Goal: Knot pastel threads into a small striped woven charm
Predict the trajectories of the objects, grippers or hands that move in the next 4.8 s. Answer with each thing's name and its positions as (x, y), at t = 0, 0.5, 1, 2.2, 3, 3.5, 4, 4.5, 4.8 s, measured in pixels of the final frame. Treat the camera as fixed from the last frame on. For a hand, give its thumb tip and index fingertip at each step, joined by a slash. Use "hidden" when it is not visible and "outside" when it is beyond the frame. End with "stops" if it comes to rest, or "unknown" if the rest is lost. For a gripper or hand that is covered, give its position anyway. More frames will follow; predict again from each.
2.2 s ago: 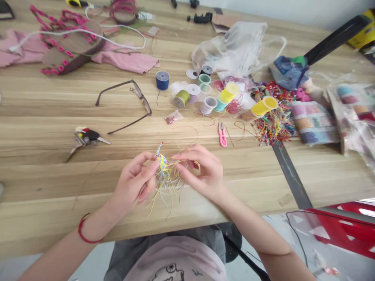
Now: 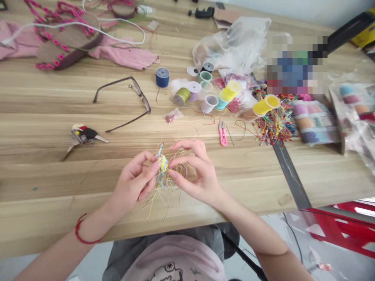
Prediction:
small striped woven charm with loose pastel threads: (163, 164) (160, 161) (159, 157) (160, 164) (156, 159) (153, 156) (154, 156) (159, 163) (161, 163)
left hand: (159, 161)/(157, 168) (157, 158)/(154, 165) (156, 154)/(153, 162) (157, 168)/(153, 168) (150, 158)/(149, 164) (150, 156)/(149, 162) (151, 156)/(150, 160) (156, 162)/(156, 163) (156, 164)/(162, 164)
right hand: (171, 169)/(170, 169) (209, 178)/(208, 181) unknown

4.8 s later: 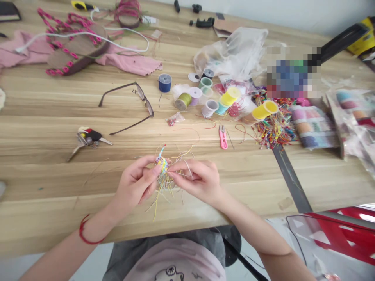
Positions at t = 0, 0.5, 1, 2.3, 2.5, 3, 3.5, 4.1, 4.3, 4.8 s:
right hand: (169, 173)/(169, 173) (169, 171)/(169, 171) (192, 158)/(193, 162) (161, 176)/(171, 168) (159, 177)/(169, 169) (159, 172)/(170, 168) (162, 180)/(177, 172) (162, 177)/(174, 167) (161, 179)/(177, 170) (162, 181)/(174, 170)

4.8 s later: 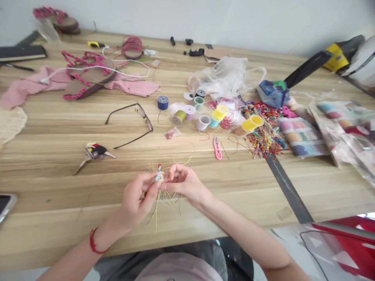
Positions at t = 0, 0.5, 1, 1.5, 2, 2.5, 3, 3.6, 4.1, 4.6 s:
small striped woven charm with loose pastel threads: (160, 179) (153, 170) (157, 172) (159, 174) (157, 171) (158, 173) stops
left hand: (158, 183)/(160, 177) (151, 171)/(153, 170) (156, 173)/(156, 174) (159, 175)/(157, 176) (157, 172)/(156, 174) (158, 173)/(158, 175) (158, 173)/(156, 175) (156, 175)/(158, 178) (152, 175)/(154, 178) (156, 176)/(156, 179)
right hand: (160, 191)/(172, 180) (192, 149)/(198, 152) (166, 175)/(165, 175) (178, 160)/(178, 161) (191, 162)/(191, 164) (162, 180)/(168, 181) (177, 169)/(167, 173) (184, 174)/(187, 186) (165, 182)/(165, 180) (165, 182)/(164, 181)

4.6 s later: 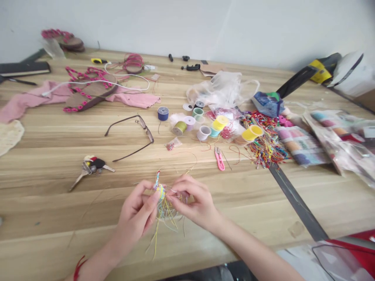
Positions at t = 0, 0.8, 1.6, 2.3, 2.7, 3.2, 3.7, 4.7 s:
small striped woven charm with loose pastel threads: (161, 191) (161, 191) (163, 192) (169, 195) (167, 192) (170, 192) (170, 196) (171, 201)
left hand: (158, 192)/(157, 195) (161, 188)/(160, 192) (161, 190)/(166, 191) (163, 199)/(164, 197) (158, 199)/(163, 199) (156, 202)/(162, 200) (161, 205)/(162, 205) (161, 207)/(156, 206)
right hand: (168, 198)/(167, 197) (169, 198)/(168, 197) (170, 200)/(169, 200) (172, 191)/(173, 189) (172, 189)/(173, 186) (170, 196)/(173, 190) (171, 199)/(173, 193) (173, 199)/(169, 201)

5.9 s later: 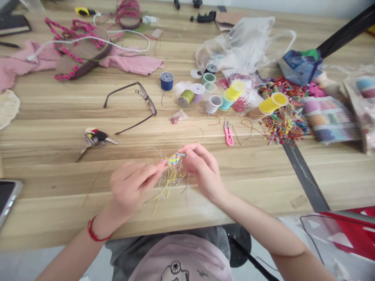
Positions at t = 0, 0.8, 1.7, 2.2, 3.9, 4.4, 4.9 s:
small striped woven charm with loose pastel threads: (173, 162) (167, 155) (158, 148) (167, 154) (167, 161) (165, 159) (161, 157)
left hand: (165, 165)/(166, 168) (165, 161)/(170, 160) (160, 154)/(162, 154) (164, 162)/(164, 161) (165, 160)/(159, 177) (164, 157)/(149, 175) unknown
right hand: (186, 151)/(182, 155) (199, 137)/(197, 143) (177, 214)/(174, 220) (190, 143)/(195, 133) (180, 167)/(180, 169) (163, 214)/(172, 213) (187, 154)/(188, 153)

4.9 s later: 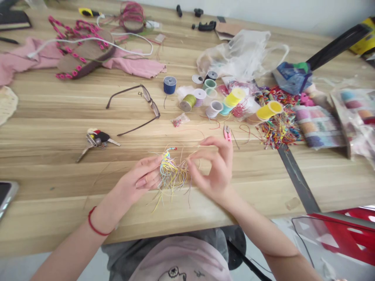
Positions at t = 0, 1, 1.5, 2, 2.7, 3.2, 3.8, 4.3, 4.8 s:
small striped woven charm with loose pastel threads: (166, 159) (167, 159) (157, 148) (161, 150) (169, 154) (169, 156) (177, 162) (168, 155) (162, 152)
right hand: (191, 156)/(192, 156) (176, 178)/(174, 180) (196, 184)/(196, 188) (193, 176)/(197, 158) (168, 168)/(170, 168) (167, 172)/(170, 172) (168, 175)/(169, 175) (172, 164)/(173, 167) (202, 143)/(200, 145)

